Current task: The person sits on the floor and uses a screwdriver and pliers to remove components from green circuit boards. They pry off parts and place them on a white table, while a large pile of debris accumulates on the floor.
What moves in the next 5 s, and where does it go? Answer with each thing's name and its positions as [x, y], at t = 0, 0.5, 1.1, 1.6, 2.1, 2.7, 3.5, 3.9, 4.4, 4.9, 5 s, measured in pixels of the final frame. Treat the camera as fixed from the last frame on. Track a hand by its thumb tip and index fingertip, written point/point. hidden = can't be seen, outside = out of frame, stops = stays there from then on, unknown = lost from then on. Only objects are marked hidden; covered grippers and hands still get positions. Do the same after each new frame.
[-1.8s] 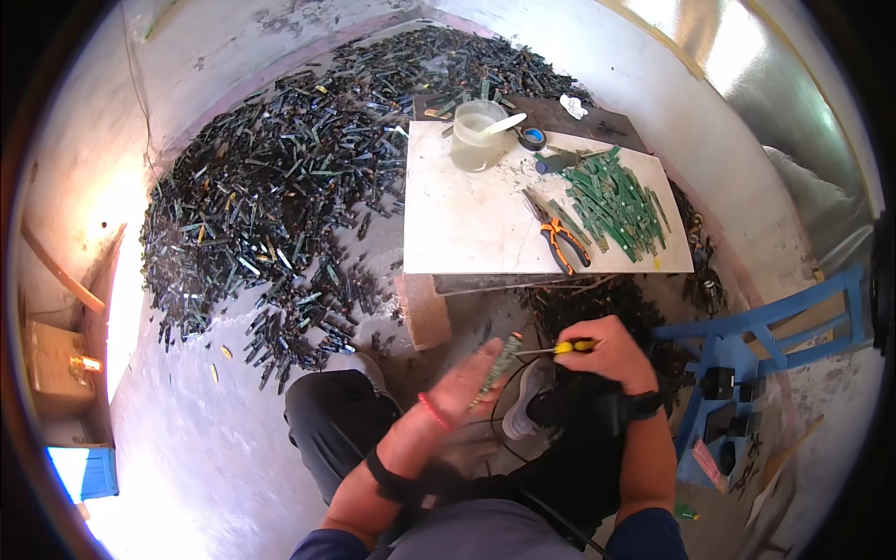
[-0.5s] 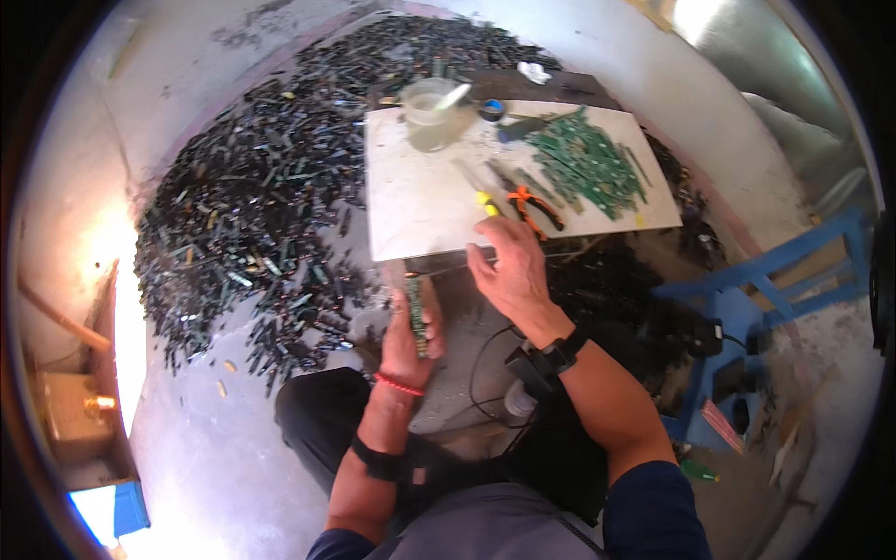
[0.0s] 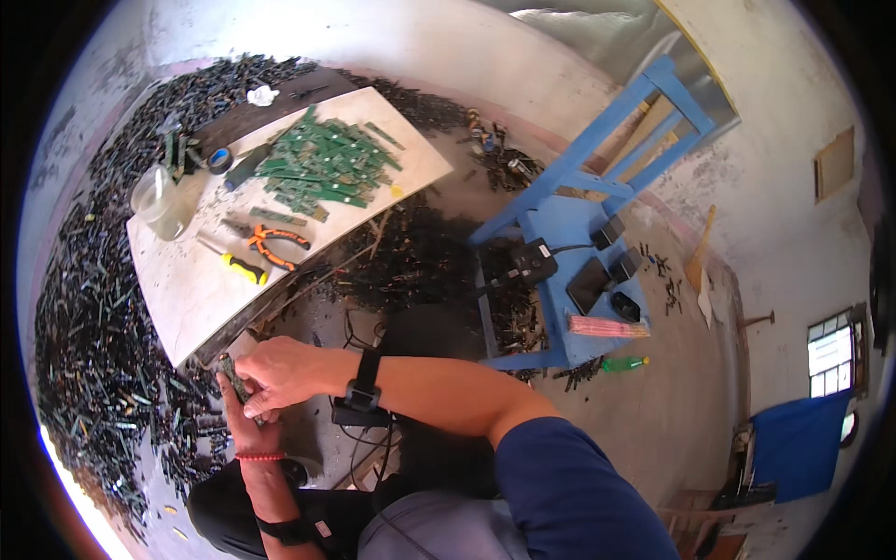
green circuit board with black backing strip: [241, 388] [258, 382] [271, 387] [275, 383] [280, 382] [287, 378] [279, 375] [280, 377] [285, 370] stops
black box device with cables: [533, 260] [537, 258] [573, 245] stops
left hand: [218, 376]/[246, 384] [233, 367]/[261, 385] [247, 367]/[273, 387] [252, 364]/[280, 383] [255, 362]/[286, 382] [260, 359]/[293, 381] [272, 369]/[294, 372] [278, 370]/[295, 371] [306, 381]/[299, 376] [288, 367]/[303, 386] [271, 363]/[304, 394]
right hand: [251, 405]/[256, 379] [492, 281]/[493, 257] [565, 254]/[566, 236] [528, 250]/[524, 245] [468, 350]/[473, 344] [364, 327]/[353, 320] [308, 403]/[275, 365] [311, 403]/[279, 368] [304, 388]/[298, 382] [312, 379]/[305, 370] [313, 378]/[304, 370]

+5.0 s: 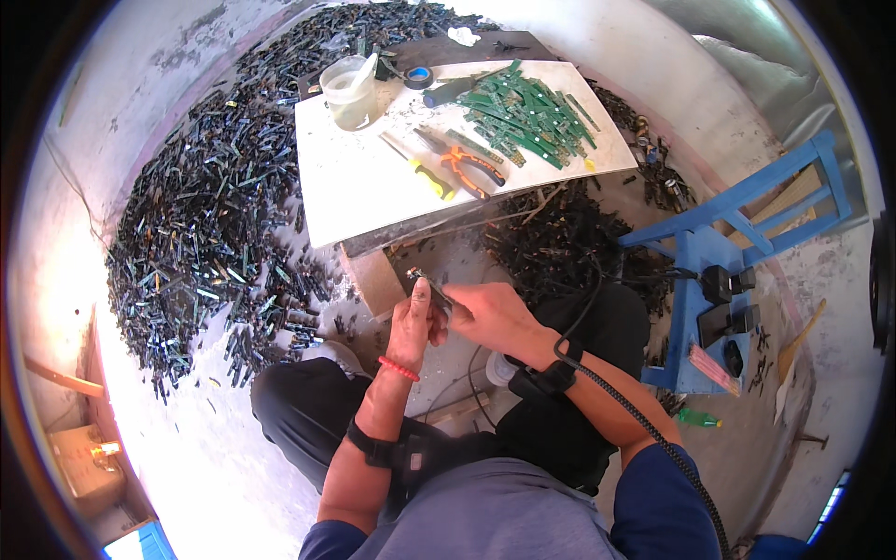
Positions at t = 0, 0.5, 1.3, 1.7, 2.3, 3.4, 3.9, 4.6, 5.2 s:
yellow-handled screwdriver: [417, 165] [417, 165] [417, 165] [417, 165] [417, 165] [415, 165] [478, 271] [507, 369] [499, 383]
green circuit board with black backing strip: [435, 293] [429, 290] [447, 297] [453, 300] [451, 299] [419, 289] [415, 286] [429, 310] [432, 318]
left hand: [421, 280]/[439, 322] [409, 276]/[432, 320] [411, 282]/[440, 315] [448, 323]/[441, 319] [413, 290]/[445, 316] [384, 276]/[414, 308] [375, 277]/[413, 306] [398, 296]/[414, 337] [402, 304]/[412, 343]
right hand: [459, 309]/[453, 299] [457, 306]/[451, 293] [468, 301]/[450, 307] [470, 301]/[455, 308] [473, 300]/[457, 302] [431, 191]/[437, 178] [505, 272]/[492, 272] [533, 364]/[514, 367] [527, 381]/[500, 390]

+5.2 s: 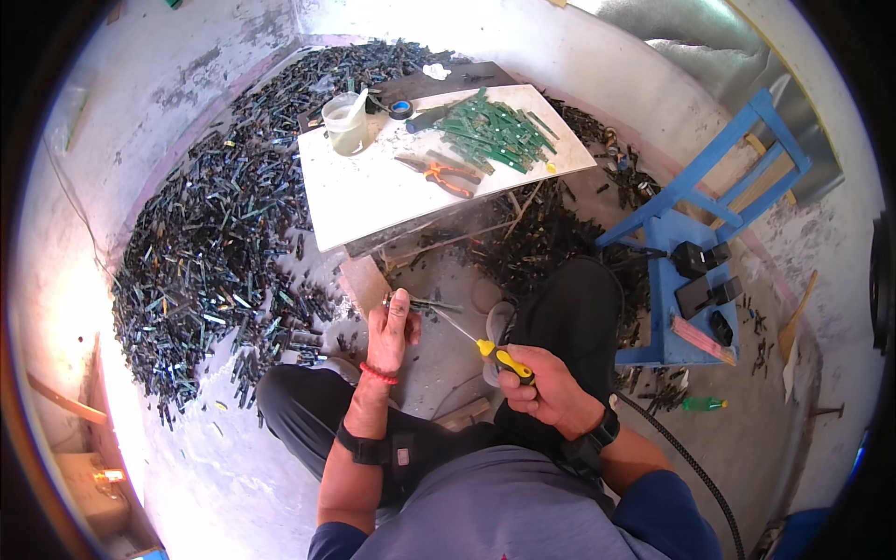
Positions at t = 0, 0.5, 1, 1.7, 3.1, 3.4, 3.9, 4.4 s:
yellow-handled screwdriver: [487, 349] [491, 348] [493, 347] [503, 347] [504, 327] [500, 328] [501, 332] [492, 334]
green circuit board with black backing strip: [424, 302] [424, 301] [428, 303] [436, 307] [438, 292] stops
left hand: [398, 289]/[409, 329] [398, 289]/[407, 326] [404, 291]/[412, 331] [426, 303]/[428, 322] [413, 303]/[433, 322] [399, 295]/[424, 324] [407, 300]/[428, 327] [406, 303]/[420, 330]
right hand: [513, 349]/[490, 360] [517, 349]/[493, 361] [518, 347]/[492, 361] [525, 346]/[501, 366] [514, 341]/[506, 332] [513, 337]/[498, 343] [514, 340]/[499, 344] [499, 343]/[489, 335]

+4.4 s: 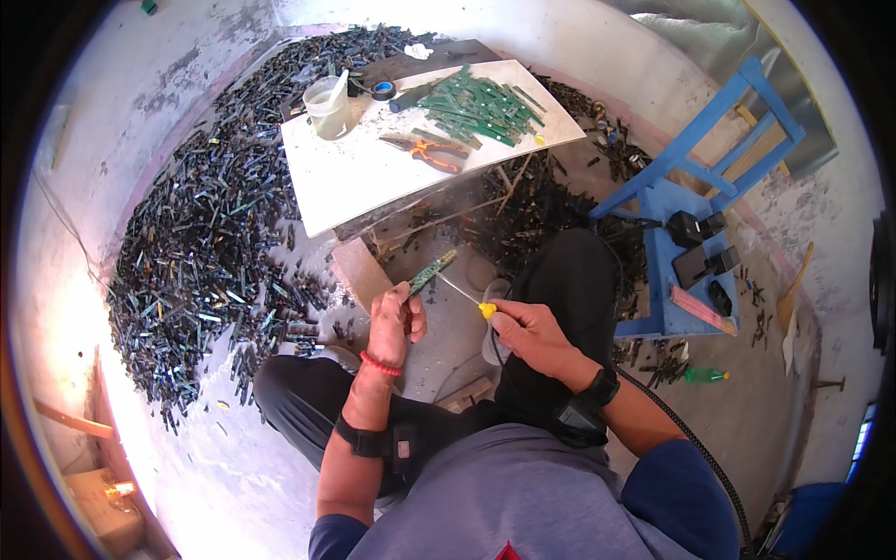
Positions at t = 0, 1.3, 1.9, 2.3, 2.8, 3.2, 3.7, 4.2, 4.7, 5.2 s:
yellow-handled screwdriver: [489, 309] [493, 317] [499, 316] [498, 317] [514, 312] [492, 301] [486, 305] [477, 310] [478, 313] [420, 181]
green circuit board with black backing strip: [428, 273] [431, 284] [431, 294] [427, 296] [412, 272] [417, 274] [422, 275] [426, 275] [432, 283] [403, 266]
left hand: [399, 283]/[415, 310] [398, 283]/[407, 312] [399, 285]/[402, 320] [394, 282]/[393, 322] [380, 276]/[390, 311] [385, 276]/[395, 311] [393, 276]/[405, 309] [398, 278]/[407, 307] [399, 279]/[410, 310] [373, 274]/[387, 304]
right hand: [496, 319]/[486, 311] [503, 320]/[491, 320] [505, 323]/[496, 311] [507, 316]/[493, 321] [524, 315]/[510, 307] [500, 311]/[495, 297] [494, 311]/[486, 298] [488, 314]/[475, 309] [491, 327]/[480, 305] [433, 195]/[429, 173]

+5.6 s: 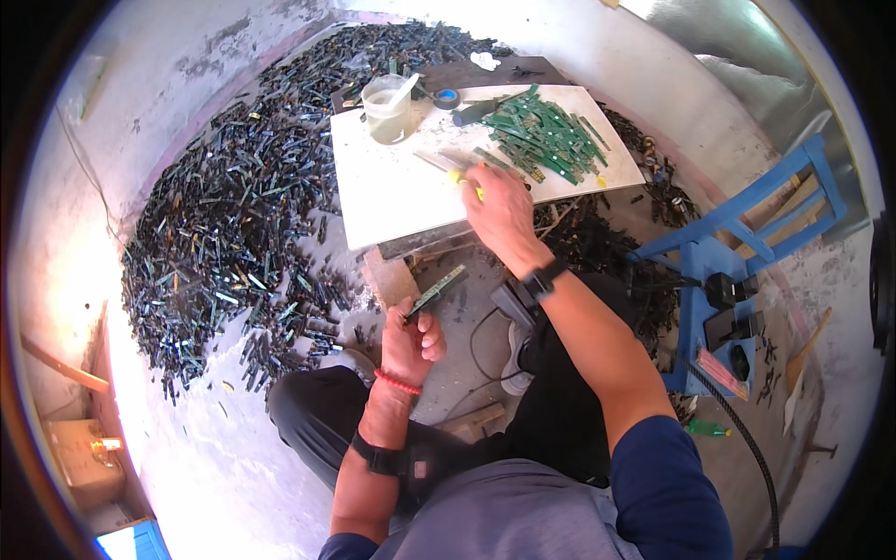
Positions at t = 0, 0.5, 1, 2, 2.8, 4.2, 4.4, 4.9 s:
green circuit board with black backing strip: [435, 291] [457, 306] [459, 316] [457, 348] [448, 352] [455, 342] [455, 329] [461, 322]
left hand: [405, 297]/[419, 329] [433, 310]/[445, 337] [453, 342]/[464, 362] [448, 326]/[464, 346] [442, 326]/[462, 343] [425, 317]/[455, 357] [420, 317]/[454, 355] [439, 323]/[455, 354]
right hand: [468, 190]/[471, 190] [477, 282]/[490, 284] [464, 309]/[469, 290] [474, 352]/[469, 341] [464, 357]/[460, 336] [479, 344]/[478, 336] [476, 336]/[473, 334] [482, 323]/[478, 320]

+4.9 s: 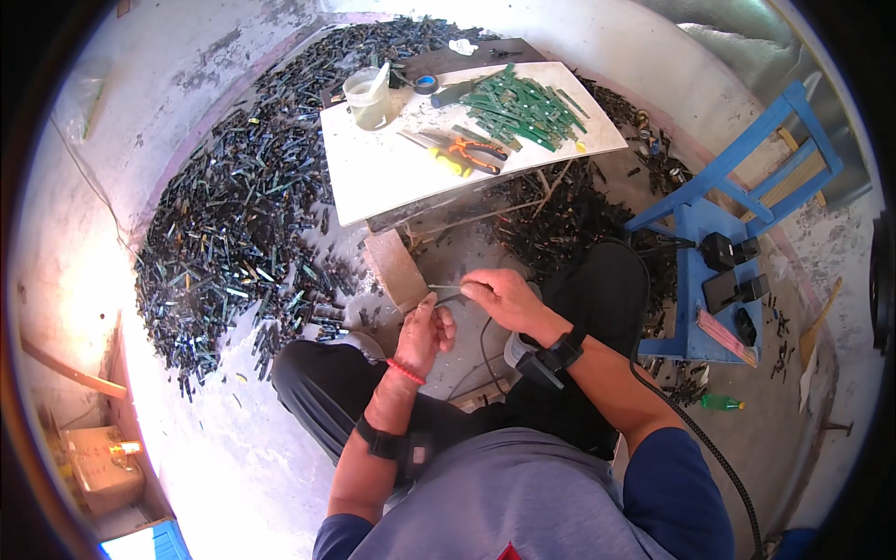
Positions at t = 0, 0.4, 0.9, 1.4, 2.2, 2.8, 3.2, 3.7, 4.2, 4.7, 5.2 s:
green circuit board with black backing strip: [449, 288] [459, 274] [449, 299] [449, 304] [461, 302] [463, 284] [477, 266] [486, 269] [493, 293] [484, 319] [490, 300]
left hand: [428, 291]/[446, 321] [439, 294]/[450, 322] [432, 298]/[452, 326] [439, 300]/[454, 325] [447, 304]/[459, 335] [447, 297]/[458, 331] [456, 290]/[463, 327] [465, 303]/[470, 341] [490, 314]/[492, 346] [493, 322]/[498, 331] [496, 317]/[500, 333]
right hand: [468, 288]/[466, 286] [474, 275]/[475, 282] [464, 296]/[469, 292] [467, 307]/[475, 302] [469, 310]/[464, 292] [479, 291]/[482, 290] [480, 275]/[487, 281] [486, 272]/[475, 276] [498, 288]/[482, 279] [491, 309]/[472, 292] [488, 298]/[477, 288]

